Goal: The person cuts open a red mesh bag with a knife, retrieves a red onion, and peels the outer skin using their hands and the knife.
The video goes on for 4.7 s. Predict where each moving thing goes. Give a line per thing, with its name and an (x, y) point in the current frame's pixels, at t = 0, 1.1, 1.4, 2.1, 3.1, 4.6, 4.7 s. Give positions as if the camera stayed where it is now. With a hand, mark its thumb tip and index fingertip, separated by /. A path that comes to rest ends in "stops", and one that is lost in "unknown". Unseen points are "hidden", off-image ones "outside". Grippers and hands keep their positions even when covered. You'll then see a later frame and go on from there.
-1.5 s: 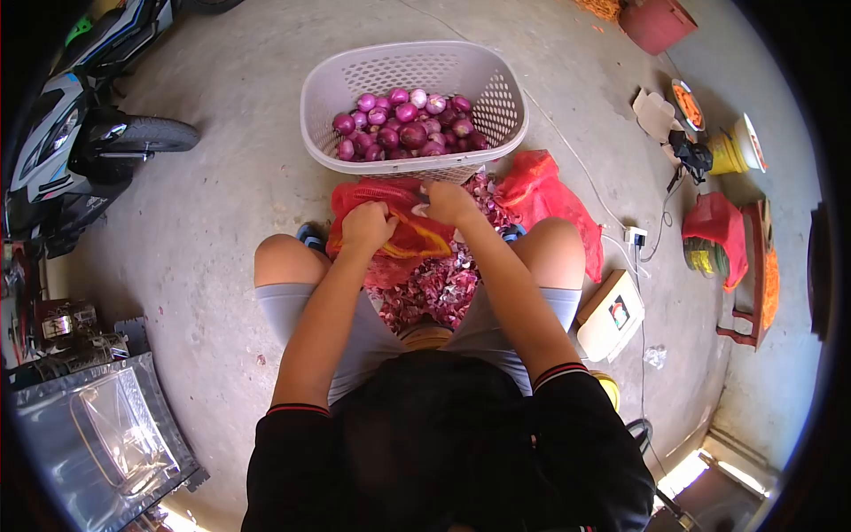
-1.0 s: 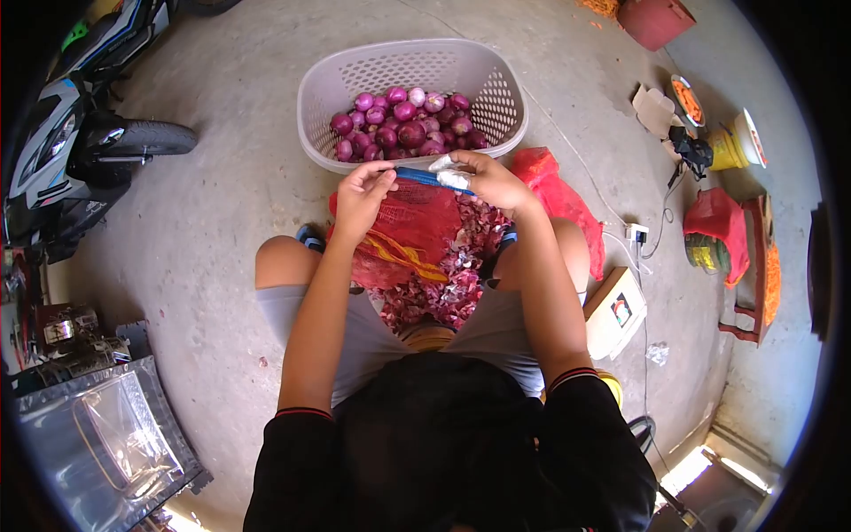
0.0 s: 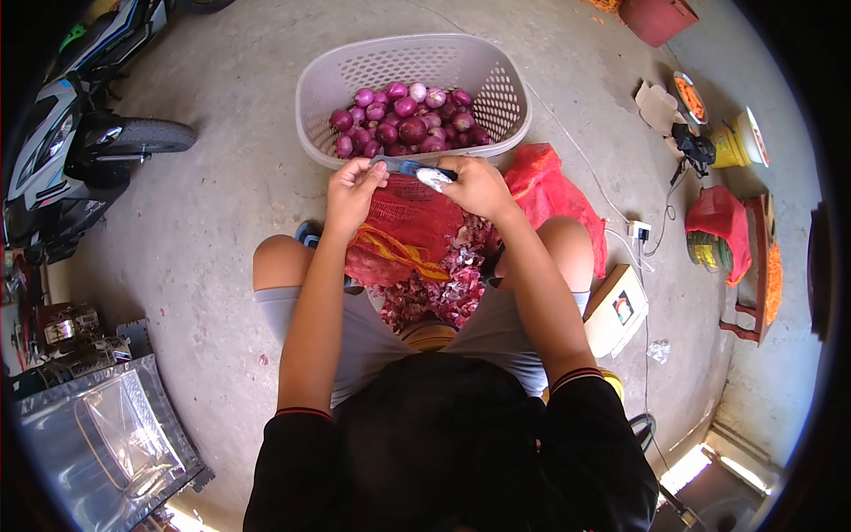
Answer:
blue utility knife: (412, 168) (430, 176) (427, 174) (427, 155) (427, 143) (436, 174) (435, 176)
left hand: (382, 164)/(384, 169) (387, 203)/(384, 197) (376, 213)/(375, 206) (376, 205)/(373, 196) (393, 213)/(389, 213) (407, 217)/(393, 207) (406, 211)/(398, 200)
right hand: (438, 186)/(439, 173) (429, 196)/(431, 175) (433, 194)/(428, 159) (437, 178)/(420, 154) (435, 164)/(431, 147) (440, 188)/(445, 171) (436, 189)/(442, 169)

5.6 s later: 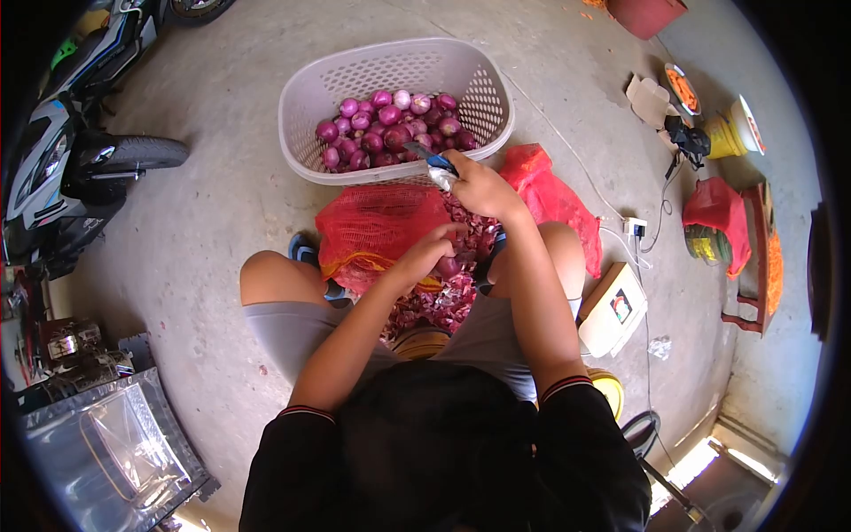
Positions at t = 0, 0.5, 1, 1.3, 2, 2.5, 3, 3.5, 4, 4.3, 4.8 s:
blue utility knife: (436, 161) (432, 165) (430, 170) (432, 171) (418, 215) (355, 229) (349, 198) (365, 231) (412, 175) (410, 178) (412, 166)
red mesh bag with yellow band: (378, 235) (378, 235) (378, 235) (378, 235) (373, 240) (319, 252) (313, 232) (332, 237) (315, 227) stops
red onion: (448, 266) (449, 265) (450, 253) (430, 249) (328, 230) (268, 236) (266, 207) (285, 218) (375, 207) (384, 203) (378, 184)
left hand: (453, 246)/(466, 231) (459, 258)/(464, 242) (468, 254)/(469, 234) (433, 241)/(426, 223) (314, 206)/(319, 204) (244, 218)/(252, 217) (246, 188)/(252, 187) (271, 186)/(266, 186) (373, 187)/(375, 184) (377, 178)/(390, 181) (356, 166)/(375, 159)
right hand: (450, 180)/(443, 163) (445, 183)/(439, 165) (432, 186)/(436, 167) (429, 187)/(437, 169) (405, 228)/(421, 216) (336, 251)/(337, 228) (331, 213)/(337, 197) (363, 252)/(378, 237) (401, 195)/(410, 187) (395, 199)/(406, 189) (414, 191)/(413, 169)

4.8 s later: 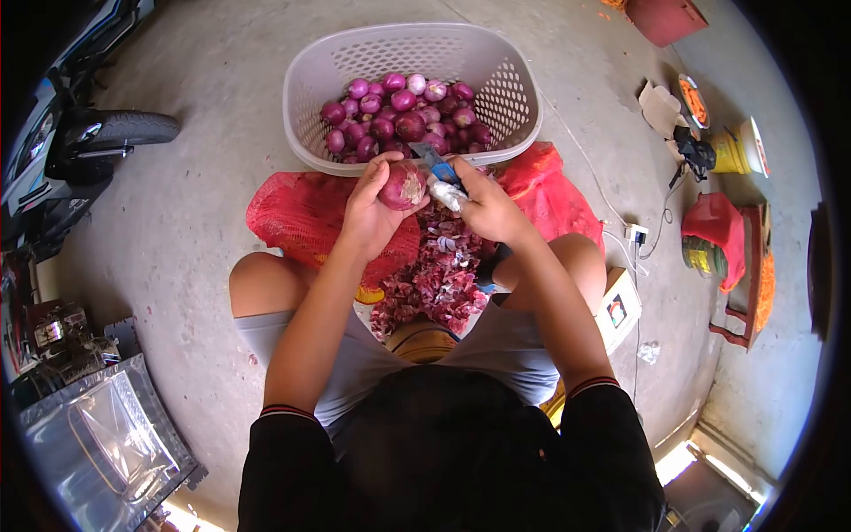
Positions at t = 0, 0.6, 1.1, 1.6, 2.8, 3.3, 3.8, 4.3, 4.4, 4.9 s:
blue utility knife: (440, 168) (432, 180) (432, 186) (429, 194) (452, 187) (449, 175) (445, 175) (437, 182) (435, 187) (436, 169)
red onion: (402, 185) (400, 188) (399, 188) (403, 186) (404, 180) (418, 184) (412, 184) (409, 183) (410, 181) (416, 172)
left hand: (379, 163)/(399, 156) (380, 162)/(400, 154) (376, 165)/(397, 159) (378, 167)/(397, 159) (384, 159)/(406, 156) (395, 165)/(418, 157) (390, 165)/(411, 155) (388, 170)/(406, 159) (387, 170)/(406, 161) (406, 168)/(412, 143)
right hand: (441, 196)/(440, 171) (416, 209)/(445, 182) (410, 208)/(447, 191) (419, 206)/(436, 200) (457, 205)/(460, 189) (434, 202)/(455, 178) (428, 197)/(449, 180) (425, 199)/(444, 194) (424, 199)/(443, 196) (437, 185)/(446, 183)

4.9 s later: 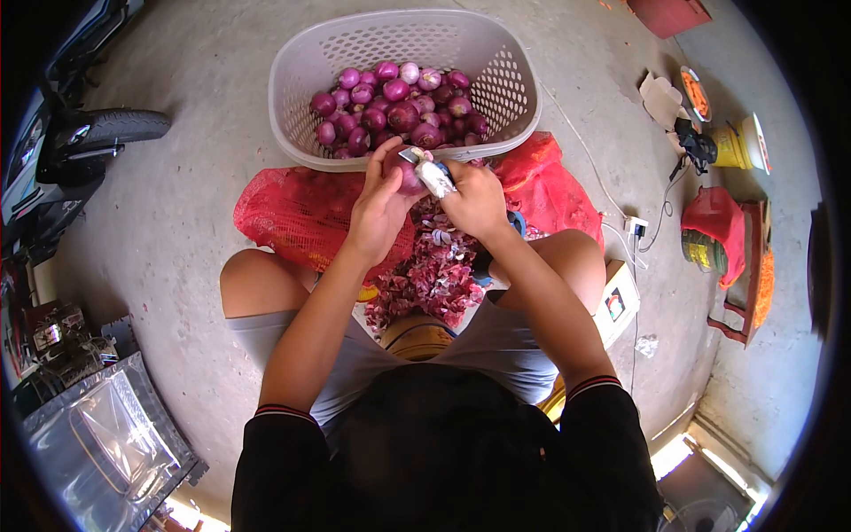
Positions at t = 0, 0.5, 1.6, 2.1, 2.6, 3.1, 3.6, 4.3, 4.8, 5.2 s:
blue utility knife: (428, 164) (435, 185) (446, 161) (443, 171) (436, 185) (443, 168) (440, 170) (442, 166) (436, 172) (438, 181)
red onion: (406, 169) (391, 160) (397, 162) (397, 162) (378, 149) (377, 146) (391, 156) (400, 170) (404, 171) (408, 173)
left hand: (395, 165)/(401, 138) (369, 152)/(381, 132) (412, 181)/(392, 130) (405, 182)/(398, 137) (394, 165)/(370, 126) (391, 159)/(366, 125) (401, 176)/(389, 133) (406, 190)/(407, 143) unknown
right hand: (429, 181)/(439, 179) (461, 192)/(450, 180) (459, 185)/(445, 161) (457, 191)/(455, 176) (448, 203)/(449, 184) (455, 195)/(444, 162) (450, 199)/(443, 158) (441, 191)/(437, 169) (440, 195)/(431, 176) (438, 200)/(426, 181)

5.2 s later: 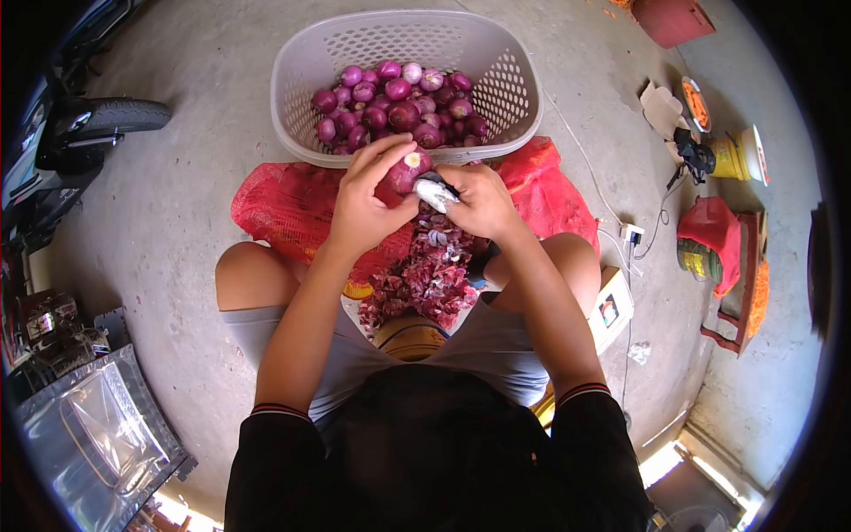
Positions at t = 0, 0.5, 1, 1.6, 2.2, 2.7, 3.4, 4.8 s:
blue utility knife: (437, 180) (438, 175) (441, 176) (456, 167) (440, 169) stops
red onion: (408, 170) (409, 171) (409, 168) (399, 155) (401, 159) (403, 162) stops
left hand: (412, 194)/(416, 144) (412, 193)/(417, 143) (413, 191)/(414, 142) (399, 165)/(387, 126) (388, 152)/(400, 136) (392, 158)/(398, 140) (394, 160)/(400, 144) (399, 165)/(409, 141)
right hand: (437, 199)/(426, 179) (439, 197)/(436, 178) (439, 198)/(431, 179) (446, 193)/(445, 171) (441, 196)/(437, 176) stops

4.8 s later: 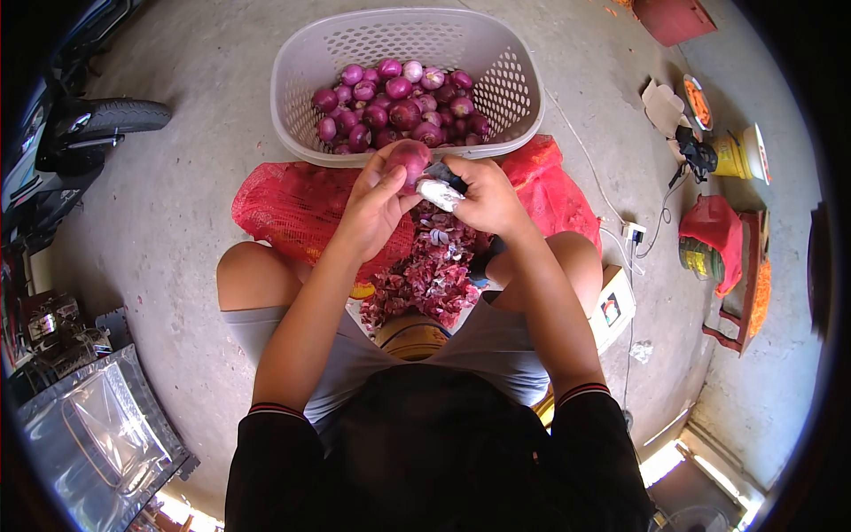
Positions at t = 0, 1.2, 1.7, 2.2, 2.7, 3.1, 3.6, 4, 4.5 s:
blue utility knife: (444, 173) (448, 172) (444, 174) (445, 172) (438, 180) (423, 202) (445, 171) (439, 179) (435, 178)
red onion: (407, 165) (411, 167) (409, 165) (408, 165) (404, 162) (400, 159) (401, 156) (390, 156) (391, 155)
left hand: (400, 165)/(410, 140) (400, 167)/(413, 144) (403, 168)/(409, 142) (404, 168)/(409, 143) (396, 165)/(397, 142) (385, 158)/(392, 141) (381, 156)/(392, 129) (389, 157)/(380, 128) (413, 176)/(380, 132)
right hand: (436, 197)/(434, 176) (438, 195)/(437, 180) (437, 198)/(435, 181) (444, 195)/(438, 180) (434, 197)/(432, 182) (418, 217)/(416, 200) (442, 195)/(443, 172) (429, 208)/(430, 175) (440, 201)/(434, 172)

